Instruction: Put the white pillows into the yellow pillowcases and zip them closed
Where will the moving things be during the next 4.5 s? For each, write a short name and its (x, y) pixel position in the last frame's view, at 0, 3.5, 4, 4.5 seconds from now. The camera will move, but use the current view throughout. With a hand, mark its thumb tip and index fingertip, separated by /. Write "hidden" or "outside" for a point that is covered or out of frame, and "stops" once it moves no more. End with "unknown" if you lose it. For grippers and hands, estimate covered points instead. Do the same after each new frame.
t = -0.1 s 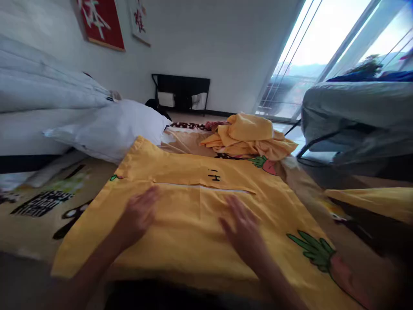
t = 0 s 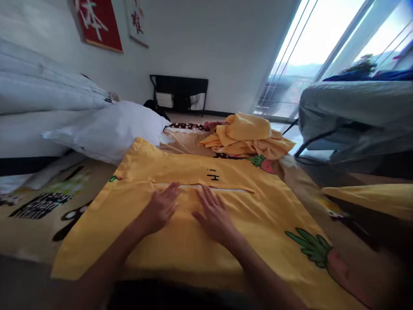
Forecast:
yellow pillowcase with carrot print: (194, 215) (88, 277) stops
white pillow with navy stripe: (111, 131) outside hidden hidden
right hand: (201, 211)/(203, 193) (172, 157)/(161, 153) unknown

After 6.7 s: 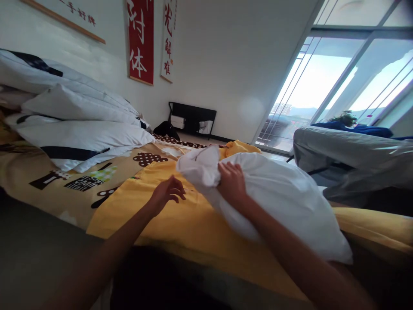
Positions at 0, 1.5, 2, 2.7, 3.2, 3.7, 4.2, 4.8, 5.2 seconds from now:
yellow pillowcase with carrot print: (190, 222) (183, 211) (182, 214) (183, 207) (181, 209) (172, 215) (175, 215) (175, 215) (177, 219)
white pillow with navy stripe: (271, 198) hidden hidden (254, 190) (259, 178) (258, 194) (257, 195) (255, 199) (255, 199)
left hand: (178, 179)/(181, 189) (168, 170)/(169, 165) (148, 165)/(145, 162) (186, 201)/(188, 195) (181, 202)/(172, 206) (176, 189)/(177, 189) (183, 173)/(182, 173) (189, 171)/(189, 171) (175, 180)/(174, 178)

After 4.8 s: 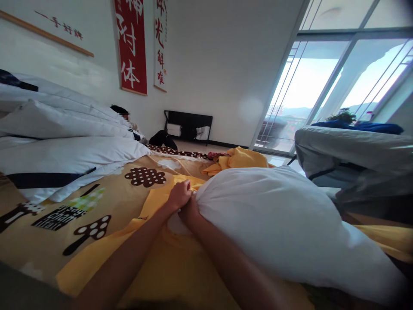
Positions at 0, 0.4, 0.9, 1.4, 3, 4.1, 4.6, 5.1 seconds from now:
yellow pillowcase with carrot print: (174, 258) (177, 265) (180, 263) (186, 261) (165, 257) (154, 255) (149, 247) (158, 239)
white pillow with navy stripe: (274, 224) (276, 226) (269, 216) (270, 210) (279, 237) hidden hidden hidden
left hand: (188, 191)/(188, 191) (173, 203)/(172, 200) (179, 215)/(179, 217) (177, 226)/(176, 226) (186, 212)/(186, 211) (181, 200)/(176, 199) (183, 191)/(183, 184) (200, 195)/(205, 185)
right hand: (177, 206)/(180, 201) (182, 202)/(182, 196) (193, 220)/(182, 210) (194, 209)/(184, 213) (217, 208)/(215, 194) unknown

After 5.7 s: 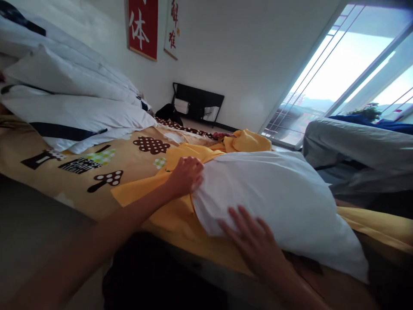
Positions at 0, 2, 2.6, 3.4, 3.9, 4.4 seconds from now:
yellow pillowcase with carrot print: (171, 202) (170, 183) (153, 189) (144, 175) (130, 153) (130, 153)
white pillow with navy stripe: (271, 198) hidden (259, 210) (255, 201) (267, 219) (250, 204)
left hand: (201, 178)/(200, 173) (196, 209)/(192, 211) (187, 165)/(188, 153) (187, 155)/(183, 150) (194, 138)/(196, 137) (199, 148)/(199, 145)

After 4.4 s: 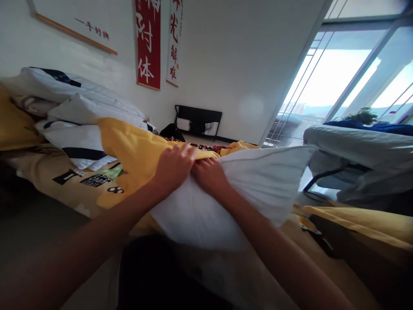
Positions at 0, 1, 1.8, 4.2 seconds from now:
yellow pillowcase with carrot print: (139, 164) (147, 173) (149, 177) hidden
white pillow with navy stripe: (233, 201) (221, 191) (219, 181) (182, 191)
left hand: (188, 158)/(189, 156) (180, 170)/(181, 166) (165, 201)/(161, 208) unknown

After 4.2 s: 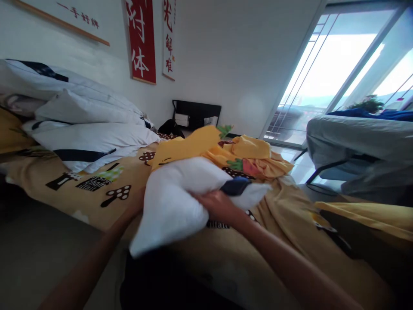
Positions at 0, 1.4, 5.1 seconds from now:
yellow pillowcase with carrot print: hidden (190, 139) (199, 136)
white pillow with navy stripe: (187, 194) (196, 184) (194, 213)
right hand: (203, 204)/(189, 192) (188, 193)/(185, 181) (262, 213)/(242, 203)

